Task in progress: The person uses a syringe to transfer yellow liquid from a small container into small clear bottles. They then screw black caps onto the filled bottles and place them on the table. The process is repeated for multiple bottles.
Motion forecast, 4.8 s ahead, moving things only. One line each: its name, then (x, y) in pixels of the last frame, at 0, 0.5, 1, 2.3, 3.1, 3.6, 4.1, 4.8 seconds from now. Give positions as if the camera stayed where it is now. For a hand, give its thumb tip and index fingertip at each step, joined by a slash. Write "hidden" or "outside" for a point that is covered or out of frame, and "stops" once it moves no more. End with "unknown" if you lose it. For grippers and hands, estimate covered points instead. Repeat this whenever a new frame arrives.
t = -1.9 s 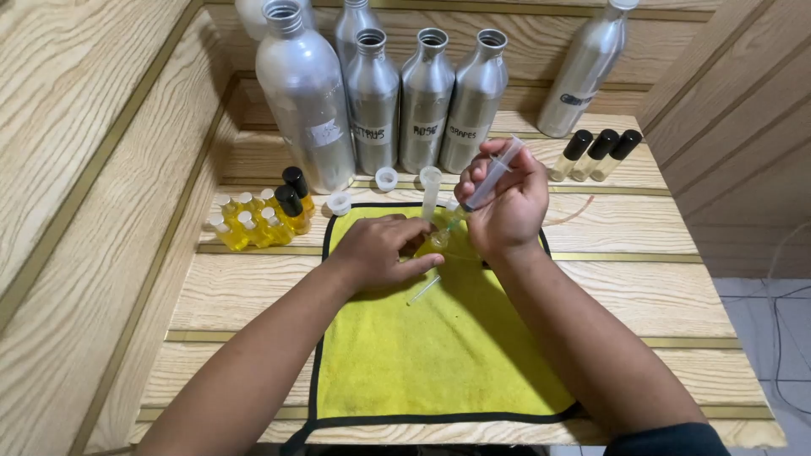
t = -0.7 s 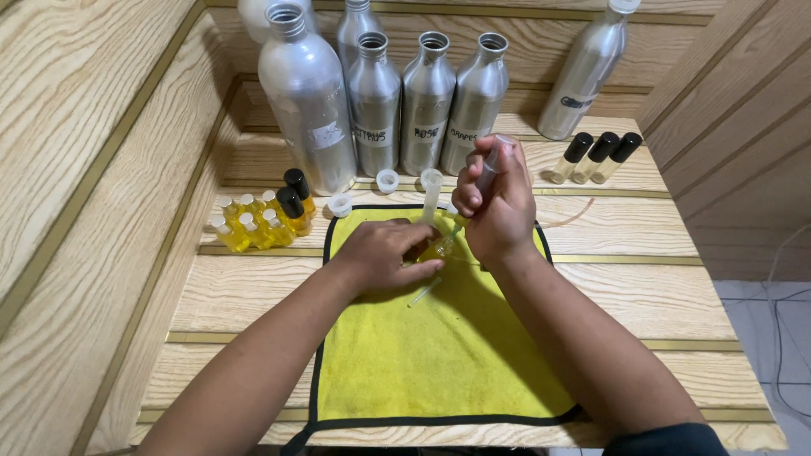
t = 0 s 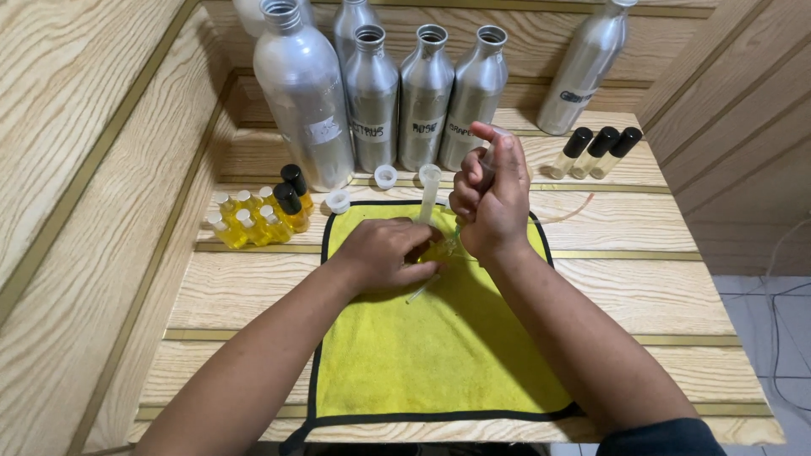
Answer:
clear plastic syringe: (484, 174) (488, 174) (488, 179) (498, 172) (515, 180) (508, 184) stops
left hand: (441, 258)/(424, 259) (444, 261)/(427, 256) (442, 258)/(434, 244) (437, 247)/(427, 230) (434, 255)/(425, 234) (431, 258)/(422, 241) stops
right hand: (510, 138)/(477, 128) (517, 135)/(487, 120) (521, 138)/(497, 133) (553, 140)/(513, 122) (585, 140)/(520, 140) (578, 142)/(514, 145) (573, 142)/(513, 148) (568, 143)/(525, 145)

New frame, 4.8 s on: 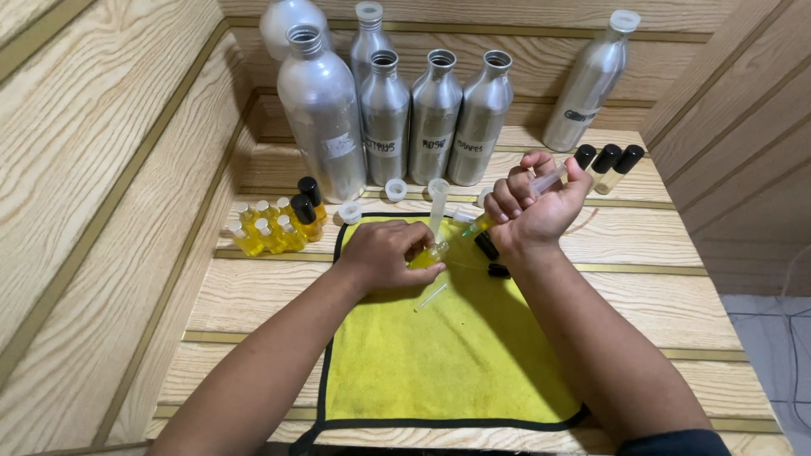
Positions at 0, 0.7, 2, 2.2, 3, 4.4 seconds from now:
clear plastic syringe: (516, 200) (513, 199) (507, 196) (498, 188) (481, 192) (485, 196)
left hand: (437, 268)/(425, 250) (436, 267)/(427, 250) (438, 266)/(426, 250) (437, 263)/(426, 248) (447, 276)/(427, 265) (447, 280)/(431, 268)
right hand: (570, 159)/(529, 161) (565, 158)/(531, 159) (558, 158)/(524, 155) (531, 165)/(508, 155) (503, 160)/(476, 150) (515, 157)/(489, 149)

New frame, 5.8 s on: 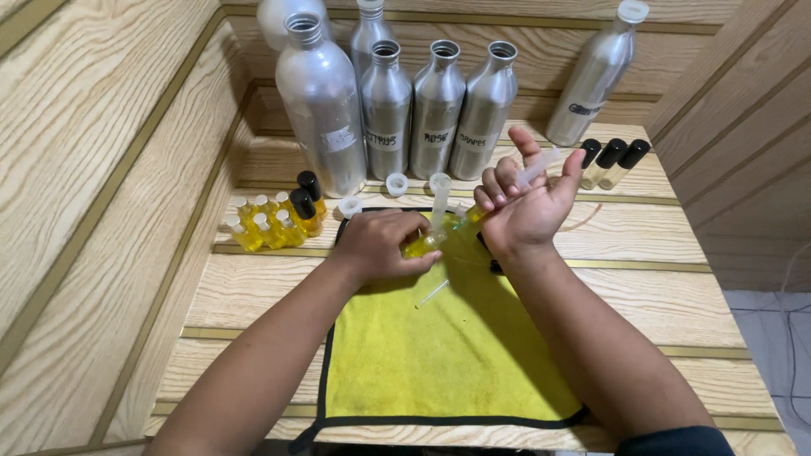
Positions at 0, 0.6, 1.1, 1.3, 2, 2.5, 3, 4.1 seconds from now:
clear plastic syringe: (509, 187) (522, 197) (519, 196) (521, 194) (520, 194) (518, 195) (514, 198) (488, 187)
right hand: (585, 156)/(517, 135) (579, 159)/(534, 154) (580, 157)/(534, 156) (577, 155)/(538, 155) (571, 157)/(541, 157) (563, 159)/(540, 158) (560, 159)/(540, 164) (520, 156)/(501, 150)

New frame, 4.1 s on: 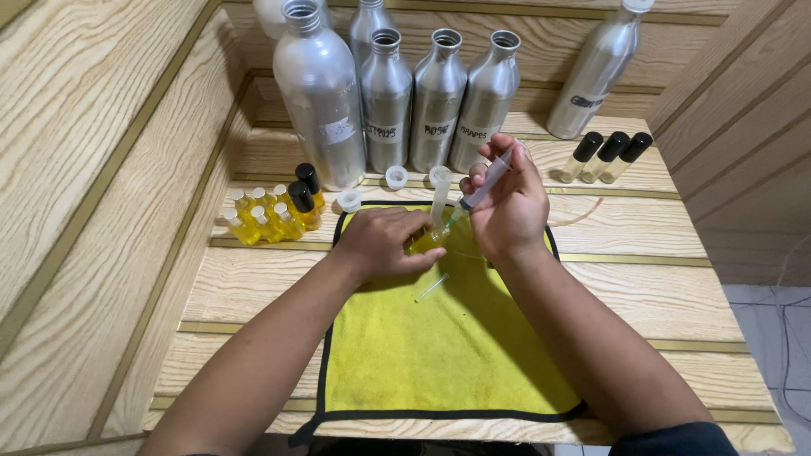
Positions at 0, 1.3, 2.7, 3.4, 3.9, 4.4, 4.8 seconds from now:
right hand: (520, 150)/(501, 144) (527, 144)/(502, 123) (533, 151)/(501, 144) (532, 150)/(501, 141) (541, 147)/(513, 128) stops

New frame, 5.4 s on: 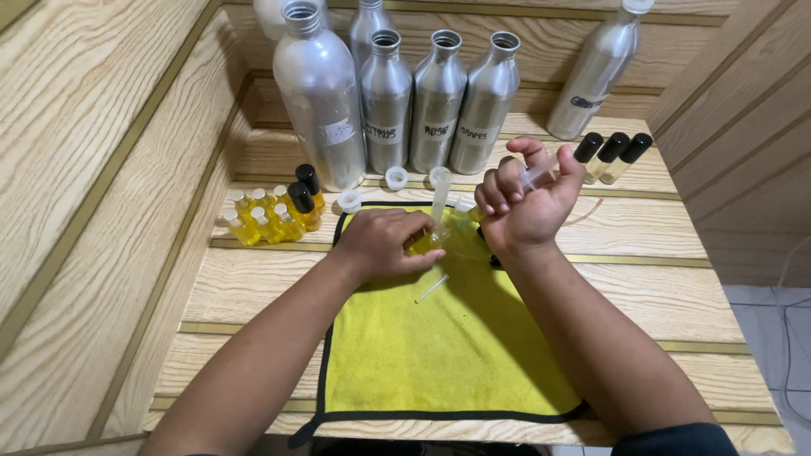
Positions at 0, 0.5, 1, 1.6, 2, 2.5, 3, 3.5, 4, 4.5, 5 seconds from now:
clear plastic syringe: (514, 187) (524, 190) (523, 189) (497, 187) (492, 191) (487, 192) stops
right hand: (570, 152)/(516, 147) (579, 153)/(538, 148) (577, 151)/(538, 145) (541, 155)/(502, 155) (539, 160)/(503, 160) (527, 164)/(493, 165) (526, 171)/(494, 170) (524, 170)/(497, 167) (523, 168)/(500, 172) (506, 164)/(487, 160) (513, 157)/(484, 144)

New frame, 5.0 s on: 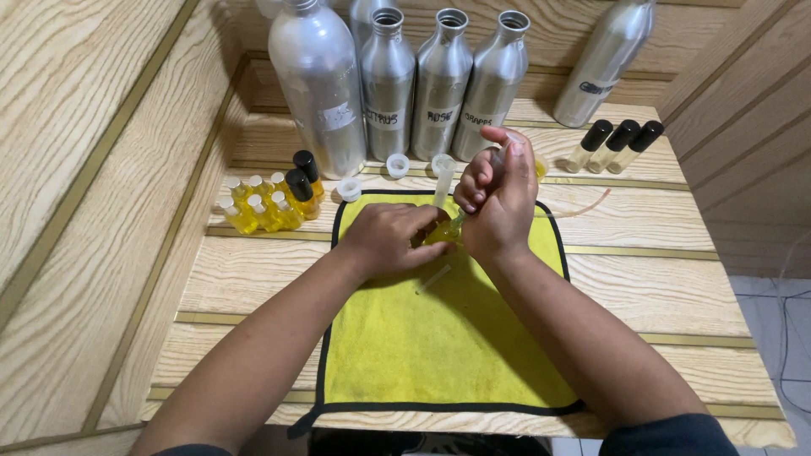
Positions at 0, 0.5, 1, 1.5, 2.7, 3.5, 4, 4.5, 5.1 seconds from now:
clear plastic syringe: (487, 179) (489, 177) (493, 175) (496, 172) (500, 171) (516, 162) (529, 172) (532, 173) (536, 173)
right hand: (519, 144)/(489, 130) (520, 141)/(493, 115) (529, 141)/(506, 110) (531, 140)/(504, 134) (538, 136)/(509, 106) (596, 134)/(523, 109) (599, 133)/(533, 133) (597, 135)/(543, 135) (597, 131)/(549, 136)

